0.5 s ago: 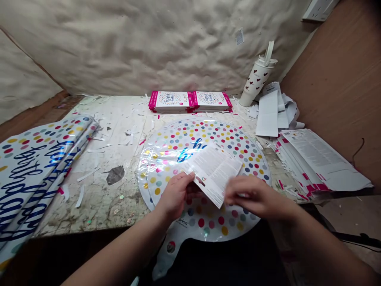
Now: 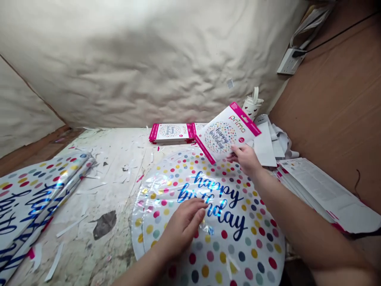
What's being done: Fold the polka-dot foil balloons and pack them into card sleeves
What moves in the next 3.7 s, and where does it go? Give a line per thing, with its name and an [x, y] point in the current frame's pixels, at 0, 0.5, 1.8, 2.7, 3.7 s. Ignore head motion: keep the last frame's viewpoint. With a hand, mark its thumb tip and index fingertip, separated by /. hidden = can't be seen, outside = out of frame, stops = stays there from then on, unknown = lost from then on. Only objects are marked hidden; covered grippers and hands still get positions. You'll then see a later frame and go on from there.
pink and white card sleeve: [227, 133] [210, 130] stops
polka-dot foil balloon: [215, 208] [215, 208] [215, 208] [218, 213] [213, 197]
left hand: [203, 210]/[211, 208] [200, 207]/[204, 213] [205, 219]/[211, 219] [225, 273]/[208, 263] [171, 274]/[192, 269]
right hand: [230, 148]/[228, 150] [208, 134]/[207, 136] [228, 161]/[227, 149] outside/[233, 257] [226, 247]/[211, 225]

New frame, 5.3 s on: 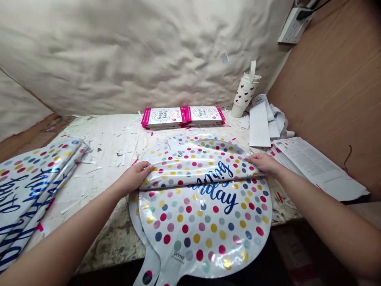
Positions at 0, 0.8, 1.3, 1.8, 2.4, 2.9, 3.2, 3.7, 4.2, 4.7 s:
polka-dot foil balloon: [199, 167] [197, 166] [198, 167] [179, 162] [173, 158] [240, 95] [181, 181] [184, 177] [196, 170] [196, 167]
left hand: [157, 166]/[150, 175] [179, 198]/[179, 180] [220, 198]/[209, 174] [198, 234]/[199, 222] [152, 188]/[151, 193] [167, 204]/[164, 181] [168, 199]/[177, 201] [169, 195]/[172, 204] [167, 175]/[164, 179] [213, 194]/[215, 173]
right hand: [243, 158]/[249, 165] [186, 197]/[187, 170] [234, 181]/[243, 166] [161, 202]/[157, 182] [169, 185]/[167, 176] [249, 114]/[244, 103] [189, 207]/[181, 197] [187, 204]/[177, 194] [240, 155]/[244, 153] [245, 151]/[244, 150]

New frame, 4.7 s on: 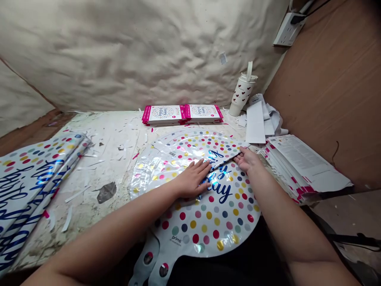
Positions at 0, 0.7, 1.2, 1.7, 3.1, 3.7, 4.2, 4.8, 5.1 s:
polka-dot foil balloon: [193, 161] [179, 165] [167, 171] [167, 168] [163, 174] [161, 181] [163, 176] [183, 195] [186, 179]
left hand: [209, 185]/[211, 166] [159, 216]/[165, 206] [142, 224]/[148, 217] [144, 212]/[148, 204] [149, 213]/[159, 205] [151, 225]/[162, 216] [181, 208]/[182, 213] [207, 187]/[212, 171] [182, 183]/[186, 165]
right hand: [240, 147]/[239, 146] [171, 189]/[166, 182] [161, 203]/[157, 201] [154, 203]/[157, 204] [200, 172]/[195, 158] [195, 164]/[193, 154] [201, 182]/[189, 169] [218, 202]/[207, 202] [211, 171]/[214, 181]

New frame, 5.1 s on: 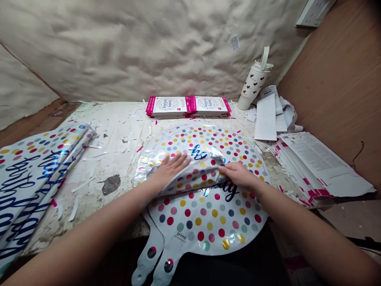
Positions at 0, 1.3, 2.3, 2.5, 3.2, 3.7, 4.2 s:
polka-dot foil balloon: [190, 175] [189, 177] [206, 172] [202, 174] [223, 189] [211, 207] [209, 212]
pink and white card sleeve: [323, 161] [323, 161] [323, 161] [323, 161] [338, 162] [332, 165] [196, 178]
left hand: [187, 178]/[191, 160] [187, 197]/[189, 178] [199, 172]/[192, 179] [195, 170]/[191, 176] [222, 196]/[219, 187] [200, 212]/[207, 209] [190, 216]/[192, 219]
right hand: [217, 167]/[220, 178] [212, 200]/[199, 197] [216, 166]/[213, 165] [205, 179]/[205, 164] [295, 147]/[300, 145] [297, 145]/[299, 149] [210, 216]/[198, 202]

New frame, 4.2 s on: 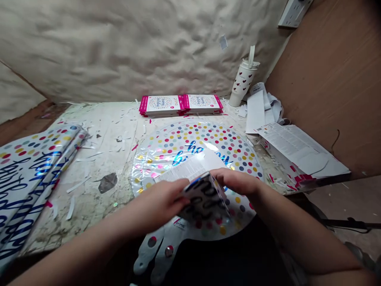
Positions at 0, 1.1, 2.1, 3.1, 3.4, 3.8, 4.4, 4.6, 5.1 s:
polka-dot foil balloon: [204, 199] [233, 157] [226, 163] [204, 154] [202, 154] hidden hidden hidden hidden
pink and white card sleeve: [190, 168] [194, 185] [215, 207] [211, 138] [208, 137] [218, 192] [211, 193] [210, 194] [198, 159]
left hand: [186, 203]/[189, 206] [212, 167]/[213, 168] [219, 181]/[222, 183] [194, 168]/[181, 142] [197, 168]/[182, 140] [194, 172]/[191, 181] [199, 182]/[197, 196] [198, 180]/[198, 193] [193, 181]/[194, 177]
right hand: [204, 202]/[194, 192] [234, 158]/[234, 156] [228, 159]/[236, 155] [220, 165]/[216, 154] [213, 168]/[212, 149] [219, 142]/[217, 149] [205, 171]/[199, 173] [203, 169]/[198, 171] [219, 189]/[213, 167]

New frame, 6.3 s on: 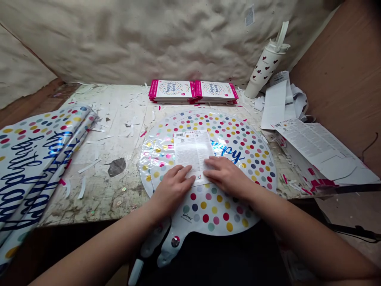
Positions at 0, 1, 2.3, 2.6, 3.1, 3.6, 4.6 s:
pink and white card sleeve: [194, 156] [194, 157] [218, 83] [218, 85] [216, 86] stops
left hand: [184, 182]/[193, 180] [185, 175]/[189, 181] [189, 163]/[196, 170] [186, 162]/[193, 170] [189, 162]/[194, 170] [195, 173]/[200, 174] [214, 207]/[207, 203]
right hand: [211, 179]/[205, 174] [200, 187]/[193, 172] [217, 90]/[217, 93] [210, 99]/[213, 104] [227, 86]/[229, 87] unknown

